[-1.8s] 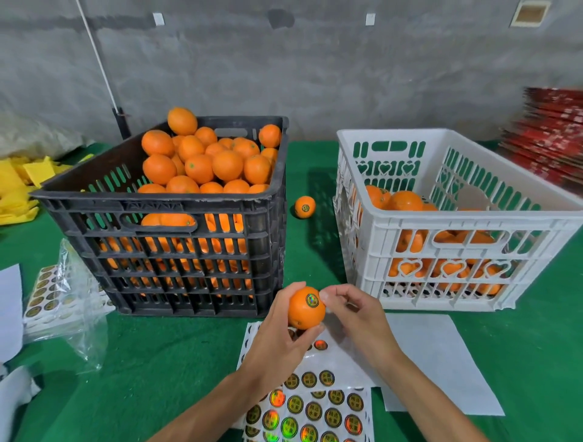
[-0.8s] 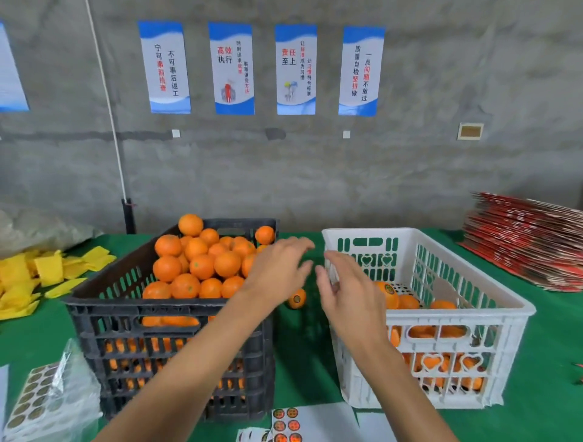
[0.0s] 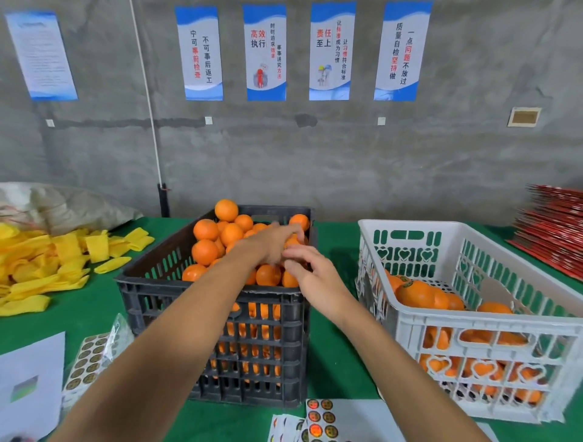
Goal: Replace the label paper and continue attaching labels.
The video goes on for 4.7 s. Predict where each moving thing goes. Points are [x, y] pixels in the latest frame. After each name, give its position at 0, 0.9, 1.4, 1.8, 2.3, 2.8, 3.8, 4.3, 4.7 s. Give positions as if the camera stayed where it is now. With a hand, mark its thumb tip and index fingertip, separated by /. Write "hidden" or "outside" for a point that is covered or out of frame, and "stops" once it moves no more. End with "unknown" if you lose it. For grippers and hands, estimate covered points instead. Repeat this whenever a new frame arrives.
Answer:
orange: [291, 244] [339, 393] [331, 397] [336, 404] [328, 399] [326, 395] [327, 397] [356, 324] [404, 281]
left hand: [286, 258]/[298, 243] [354, 412]/[342, 368] [345, 420]/[327, 371] [345, 428]/[336, 380] [339, 423]/[326, 378] [337, 423]/[319, 374] [336, 420]/[326, 374] [357, 347]/[346, 300] [378, 256]/[395, 212]
right hand: [287, 262]/[278, 256] [359, 398]/[346, 383] outside/[337, 439] outside/[342, 440] outside/[336, 440] outside [348, 404]/[344, 399] [347, 346]/[371, 310] [398, 263]/[410, 232]

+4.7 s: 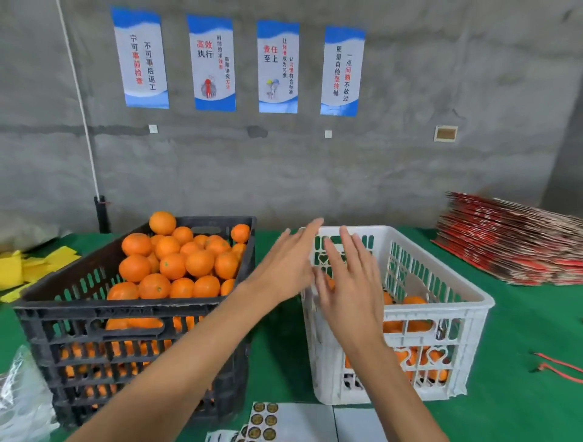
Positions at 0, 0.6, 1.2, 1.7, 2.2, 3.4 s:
orange: hidden [208, 266] [241, 257] [270, 410] [269, 403] [272, 403]
left hand: [305, 261]/[318, 219] [210, 281]/[218, 252] [248, 277]/[232, 236] [287, 426]/[278, 382] [279, 422]/[266, 379] [279, 424]/[267, 380]
right hand: [319, 266]/[329, 237] [212, 281]/[206, 269] [241, 280]/[260, 246] [285, 419]/[279, 390] outside/[275, 439] [276, 441]/[273, 441]

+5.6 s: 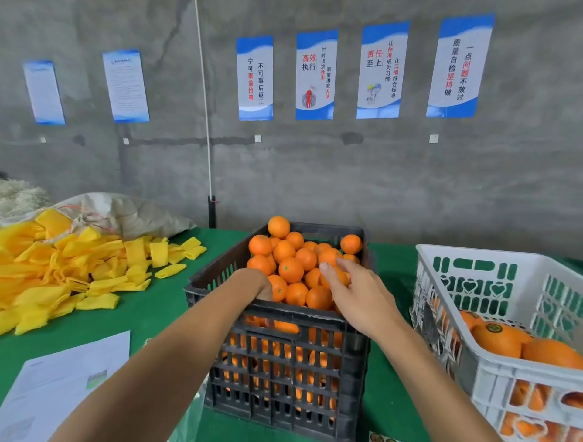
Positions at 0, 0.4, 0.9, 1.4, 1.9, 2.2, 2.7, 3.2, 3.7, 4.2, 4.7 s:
orange: hidden hidden hidden [396, 288] [389, 428] [390, 440] [387, 436] [388, 438] [389, 440] [390, 440] outside
partly used sticker sheet: [383, 437] [383, 437] [383, 437] [383, 437] [383, 437] outside outside stops
right hand: [324, 263]/[335, 254] [324, 267]/[334, 259] [323, 268]/[332, 267] [398, 310]/[423, 277] outside/[417, 421] outside/[416, 411] outside outside outside outside outside

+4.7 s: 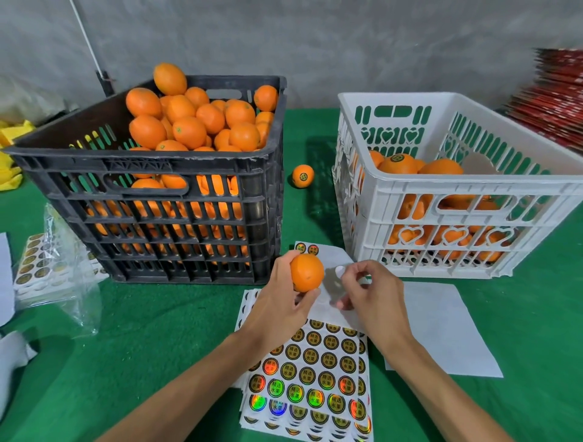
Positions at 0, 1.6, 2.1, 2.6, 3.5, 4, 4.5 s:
orange: [306, 272] [390, 170] stops
large orange: hidden hidden hidden hidden [312, 146] [301, 278] [287, 270]
left hand: [319, 290]/[300, 251] [163, 166]/[150, 163] unknown
right hand: [344, 268]/[347, 276] [216, 94]/[211, 64] [219, 105]/[227, 81] [221, 109]/[230, 88] [300, 153]/[331, 107] [305, 283]/[309, 255] [318, 281]/[318, 289]

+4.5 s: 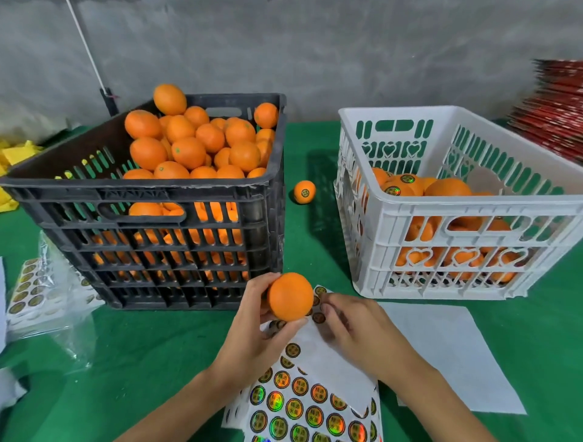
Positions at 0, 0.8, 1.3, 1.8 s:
right hand: [323, 308]/[323, 316] [306, 334]/[312, 310] [305, 337]/[306, 320] [309, 339]/[307, 323]

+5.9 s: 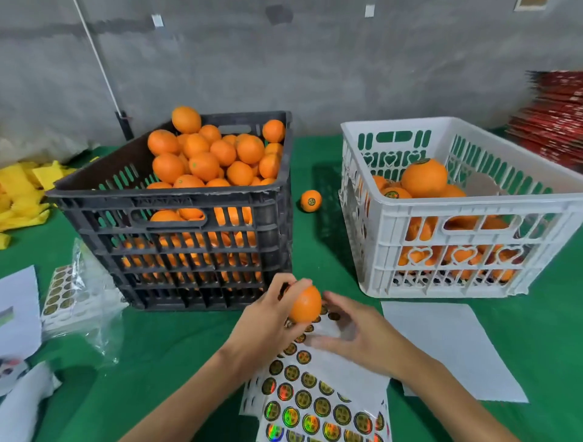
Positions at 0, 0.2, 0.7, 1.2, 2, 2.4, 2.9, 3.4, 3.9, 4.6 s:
orange: [304, 303] [302, 302] [302, 305] [301, 305] [301, 304] [301, 304] [303, 306] [301, 303] [302, 305] [436, 111]
left hand: [313, 320]/[311, 280] [315, 324]/[305, 281] [314, 326]/[301, 283] [313, 326]/[297, 280] [314, 326]/[299, 280] [314, 325]/[298, 279] [316, 329]/[302, 283] [314, 324]/[299, 277] [317, 327]/[305, 281] [424, 135]/[437, 80]
right hand: [310, 344]/[314, 290] [314, 365]/[306, 314] [314, 342]/[311, 317] [315, 335]/[312, 323] [317, 335]/[316, 327] [314, 333]/[314, 315] [319, 335]/[318, 324] [314, 340]/[315, 340] [315, 304]/[336, 263] [423, 131]/[441, 95]

